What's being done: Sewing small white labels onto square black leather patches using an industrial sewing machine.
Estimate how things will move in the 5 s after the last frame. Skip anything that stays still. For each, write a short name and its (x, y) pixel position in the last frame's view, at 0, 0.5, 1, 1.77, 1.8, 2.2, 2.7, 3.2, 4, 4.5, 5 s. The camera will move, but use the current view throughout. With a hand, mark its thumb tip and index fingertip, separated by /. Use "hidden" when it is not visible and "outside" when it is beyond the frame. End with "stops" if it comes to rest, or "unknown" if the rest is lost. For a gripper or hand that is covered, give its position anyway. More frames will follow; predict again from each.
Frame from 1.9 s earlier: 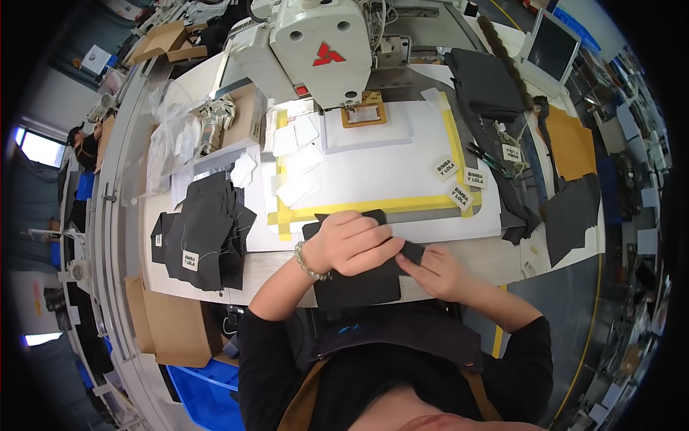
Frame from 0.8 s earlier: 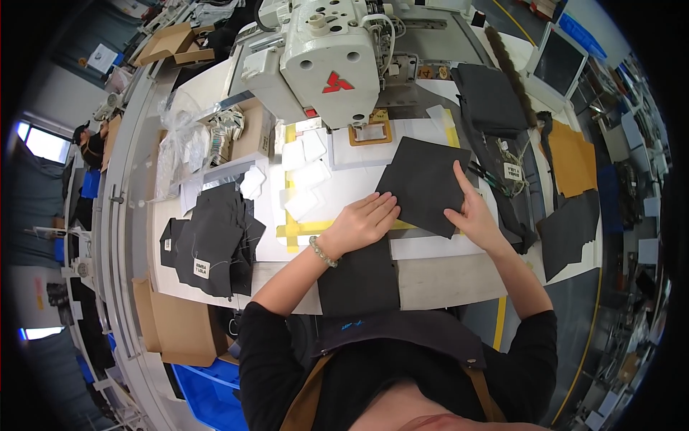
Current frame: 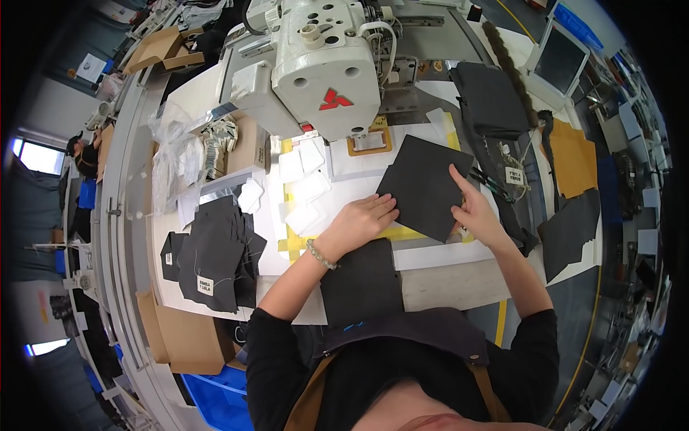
black leather patch: (424, 186) (422, 168) (410, 155) (398, 163) (398, 163) (396, 149) (376, 146) (371, 146) stops
left hand: (382, 218)/(394, 209) (381, 200)/(393, 191) (372, 185)/(382, 175) (358, 186)/(364, 169) (358, 186)/(364, 169) (367, 185)/(374, 170) (352, 174)/(354, 161) (349, 175)/(350, 160) (351, 188)/(335, 172) (347, 186)/(336, 174) (345, 189)/(344, 173)
right hand: (453, 210)/(449, 165) (454, 191)/(450, 146) (445, 171)/(433, 127) (414, 200)/(413, 154) (413, 204)/(408, 162) (419, 182)/(410, 148) (417, 159)/(407, 139) (415, 159)/(409, 157) (424, 177)/(407, 166) (427, 176)/(409, 168) (425, 175)/(413, 168)

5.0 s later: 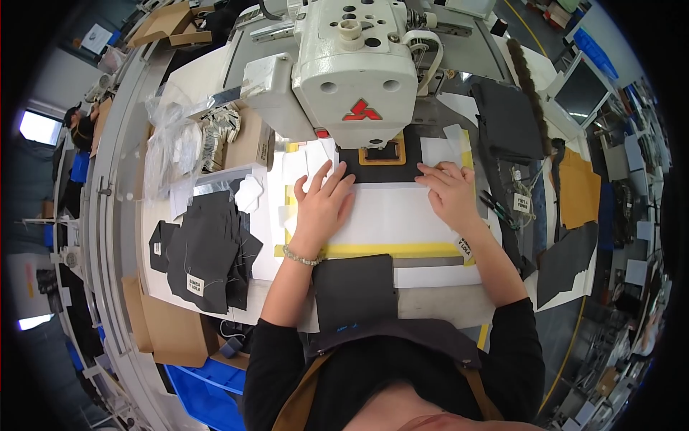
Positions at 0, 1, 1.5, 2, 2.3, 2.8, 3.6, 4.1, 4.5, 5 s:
small white brand label: (453, 219) (453, 219) (453, 219) hidden hidden hidden (453, 215) (432, 220) (386, 223) (377, 168)
left hand: (349, 195)/(350, 179) (349, 196)/(349, 178) (348, 195)/(350, 179) (348, 199)/(360, 177) (341, 201)/(358, 178) (343, 201)/(359, 178) (342, 198)/(357, 180) (367, 220)/(368, 195) (374, 220)/(372, 196) (371, 203)/(367, 172)
right hand: (433, 189)/(421, 181) (420, 173)/(416, 154) (419, 175)/(416, 154) (419, 200)/(416, 182) (419, 198)/(417, 180) (423, 203)/(421, 182) (459, 215)/(462, 204) (433, 221)/(428, 205) (388, 218)/(388, 211) (382, 158)/(383, 157)

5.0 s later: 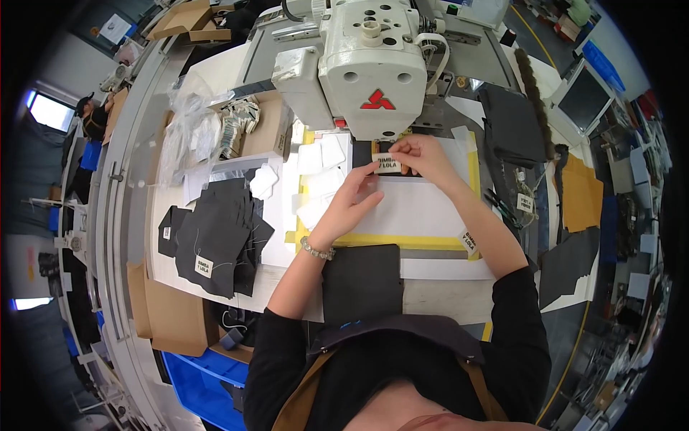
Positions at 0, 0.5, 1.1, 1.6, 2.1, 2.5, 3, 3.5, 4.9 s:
small white brand label: (388, 163) (389, 149) stops
left hand: (380, 196)/(378, 168) (393, 198)/(389, 160) (401, 192)/(394, 154) (402, 188)/(393, 151) (395, 192)/(391, 159) (374, 185)/(366, 157) stops
right hand: (393, 156)/(394, 155) (396, 142)/(396, 142) (396, 143)/(396, 142) (397, 144)/(397, 140) (405, 172)/(403, 159) (401, 172)/(388, 154) (398, 168)/(387, 157) (412, 167)/(389, 156) (417, 166)/(392, 157)

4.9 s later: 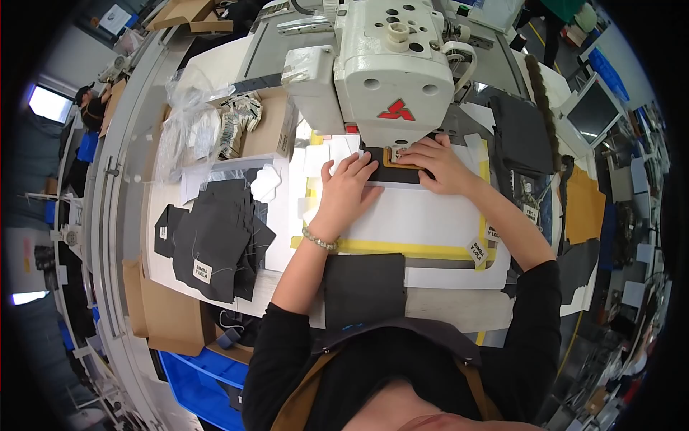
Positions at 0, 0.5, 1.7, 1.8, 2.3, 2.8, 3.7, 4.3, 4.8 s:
black leather patch: (402, 161) (400, 162) (395, 150) (397, 150) (381, 158) (383, 160) (386, 163) (384, 166) (385, 160)
small white brand label: (401, 156) (401, 157) (394, 150) (395, 149) (381, 154) (382, 155) stops
left hand: (378, 190)/(374, 164) (377, 191)/(373, 165) (374, 178)/(371, 156) (374, 178)/(371, 156) (351, 180)/(350, 165) (364, 173)/(374, 160) (369, 171)/(382, 162) (359, 170)/(382, 162) (360, 165)/(382, 156)
right hand: (424, 172)/(400, 161) (422, 174)/(399, 163) (414, 164)/(401, 152) (417, 164)/(406, 154) (408, 182)/(400, 170) (404, 185)/(400, 172) (406, 186)/(403, 172) (404, 186)/(403, 176) (412, 176)/(411, 168)

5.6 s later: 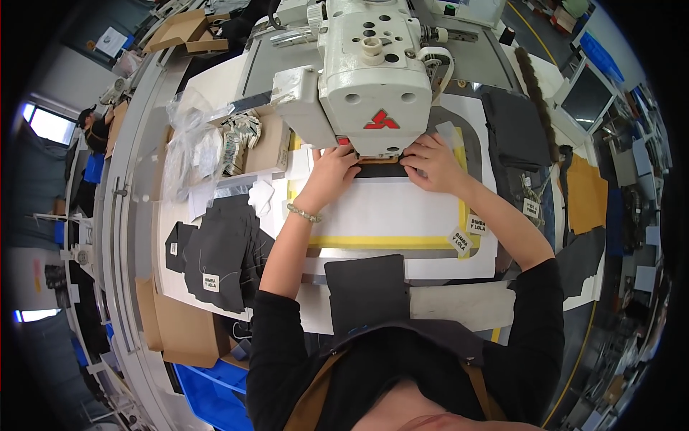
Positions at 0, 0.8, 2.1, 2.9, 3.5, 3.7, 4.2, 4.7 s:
black leather patch: (379, 159) (396, 163) (396, 167) (397, 228) (398, 228) (399, 227) (397, 253) (399, 253)
small white brand label: hidden (396, 159) (397, 160) (410, 243) (411, 244) (412, 243) (409, 259) (411, 260)
black thread snips: hidden hidden hidden (511, 226) (514, 225) (525, 223) (479, 196) (422, 205)
left hand: (351, 171)/(363, 158) (362, 186)/(370, 181) (371, 186)/(379, 179) (403, 281)/(415, 275) (393, 280)/(405, 269) (393, 279)/(407, 269) (414, 292)/(420, 286) (417, 292)/(424, 286)
right hand: (408, 168)/(409, 164) (428, 182)/(427, 174) (436, 187)/(427, 179) (487, 240)/(493, 229) (520, 233)/(523, 223) (526, 228)/(528, 223) (484, 204)/(479, 181) (437, 206)/(418, 195)

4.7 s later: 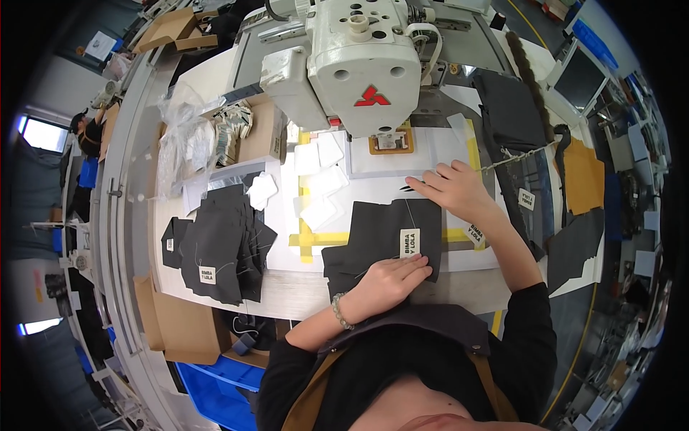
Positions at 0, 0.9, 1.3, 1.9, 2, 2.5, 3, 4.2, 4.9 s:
black leather patch: (396, 237) (378, 217) (370, 249) (369, 251) (369, 250) (296, 247) (201, 252) stops
small white brand label: (409, 244) (386, 260) (376, 267) (372, 268) (373, 267) (297, 265) (202, 264) stops
black thread snips: (418, 187) (469, 178) (480, 183) (483, 181) (484, 181) (487, 181) (485, 180) stops
left hand: (417, 276)/(423, 269) (353, 221)/(359, 211) (351, 304)/(366, 302) (338, 295)/(345, 290) (344, 294)/(346, 290) (271, 266)/(268, 268) (183, 277)/(166, 261) (310, 182)/(319, 164) (309, 177)/(312, 171)
right hand: (433, 189)/(413, 177) (471, 185)/(467, 165) (481, 188)/(480, 168) (482, 185)/(482, 166) (482, 184)/(482, 165) (486, 185)/(485, 167) (484, 183)/(484, 165) (484, 185)/(482, 170) (477, 185)/(475, 170)

